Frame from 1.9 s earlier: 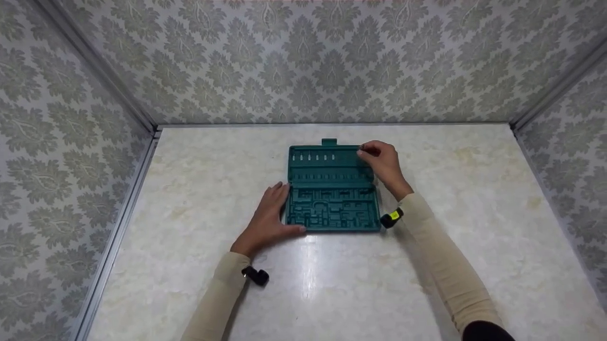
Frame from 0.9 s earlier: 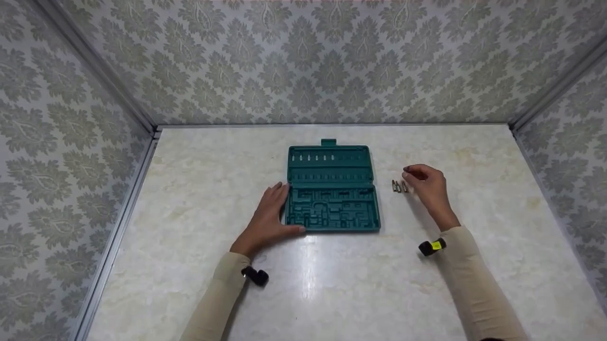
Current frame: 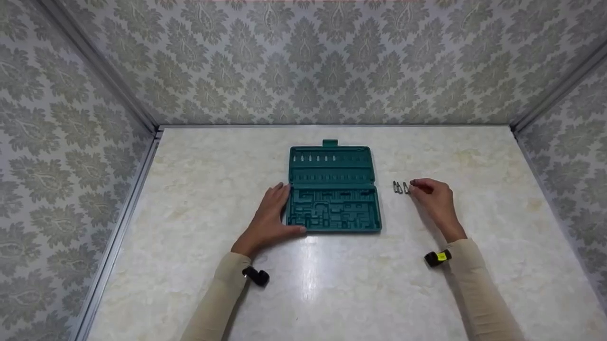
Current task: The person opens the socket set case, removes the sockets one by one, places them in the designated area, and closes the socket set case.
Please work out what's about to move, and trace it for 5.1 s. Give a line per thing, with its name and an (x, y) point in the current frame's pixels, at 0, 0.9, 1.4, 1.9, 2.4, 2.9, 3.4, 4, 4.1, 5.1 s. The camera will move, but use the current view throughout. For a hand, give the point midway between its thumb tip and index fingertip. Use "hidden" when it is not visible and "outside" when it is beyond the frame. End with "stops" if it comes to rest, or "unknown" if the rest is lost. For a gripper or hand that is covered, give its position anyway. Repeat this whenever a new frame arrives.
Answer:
right hand: (404, 183) (405, 185) (406, 184) (401, 175) (378, 172) (357, 166) (338, 159) (327, 154) stops

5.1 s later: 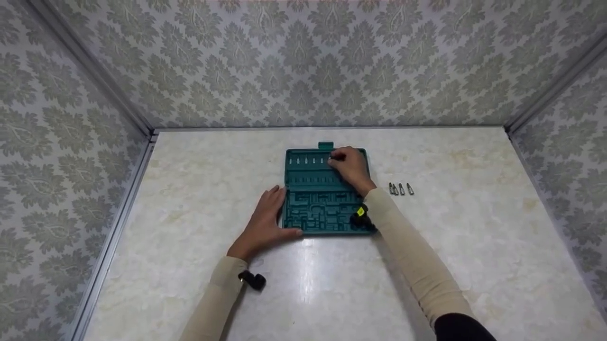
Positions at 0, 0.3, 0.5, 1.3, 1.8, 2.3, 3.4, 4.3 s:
small silver bit socket: (330, 159) (331, 157) (336, 149) (391, 166) (416, 178) (418, 187) stops
right hand: (325, 157) (326, 154) (331, 149) (383, 166) (407, 178) (411, 186) (409, 184) (362, 165)

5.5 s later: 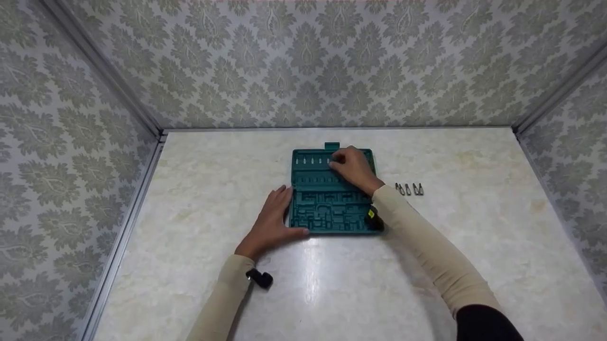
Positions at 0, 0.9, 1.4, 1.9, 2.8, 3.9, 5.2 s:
small silver bit socket: (328, 161) (328, 158) (331, 153) (358, 155) (411, 174) (426, 187) (420, 190)
right hand: (325, 159) (321, 157) (326, 152) (351, 156) (403, 174) (420, 186) (415, 180)

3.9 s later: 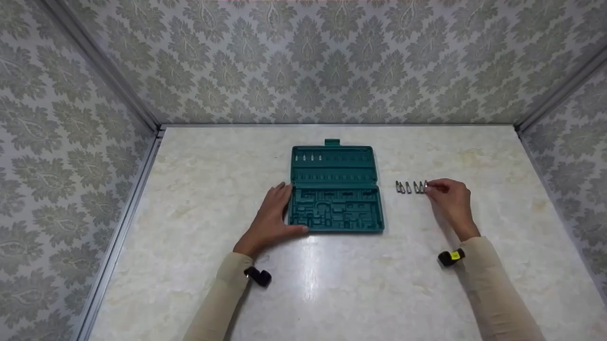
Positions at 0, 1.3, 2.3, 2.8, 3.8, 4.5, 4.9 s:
small silver bit socket: (321, 157) (321, 157) (321, 157) (321, 157) (322, 155) (336, 146) (354, 149)
right hand: (420, 184) (415, 178) (337, 160) (318, 155) (316, 154) (329, 146) (347, 150)

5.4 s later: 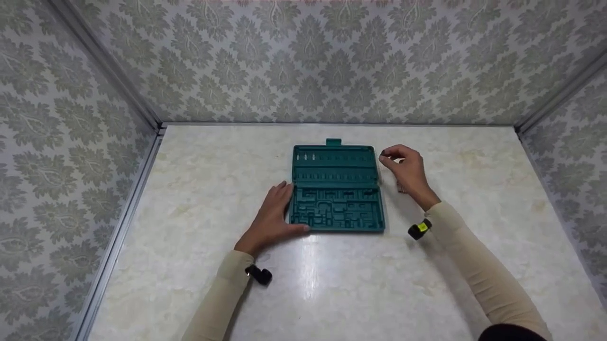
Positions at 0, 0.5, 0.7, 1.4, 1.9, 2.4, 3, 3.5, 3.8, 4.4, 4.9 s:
small silver bit socket: (383, 153) (412, 166) (420, 172) (429, 185) stops
right hand: (375, 155) (402, 167) (411, 173) (421, 184) (420, 184) (418, 179) (374, 169) (350, 167) (338, 162) (315, 157) (307, 155)

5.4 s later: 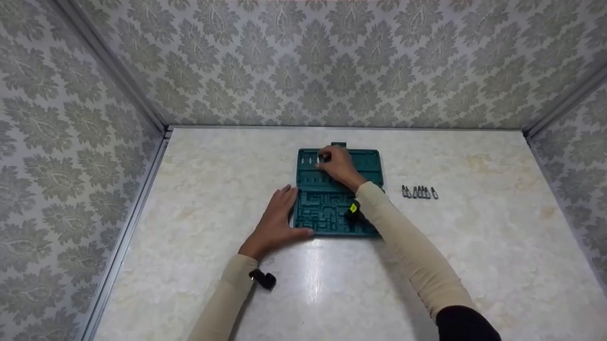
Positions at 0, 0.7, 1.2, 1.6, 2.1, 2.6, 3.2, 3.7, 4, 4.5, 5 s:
small silver bit socket: (319, 160) (326, 148) (357, 148) (372, 154) (394, 162) (418, 174) (441, 184) (441, 189) (440, 189) (438, 190) hidden
right hand: (312, 157) (320, 148) (349, 148) (364, 155) (385, 163) (409, 174) (432, 183) (433, 190) (432, 189) (432, 187) (394, 171)

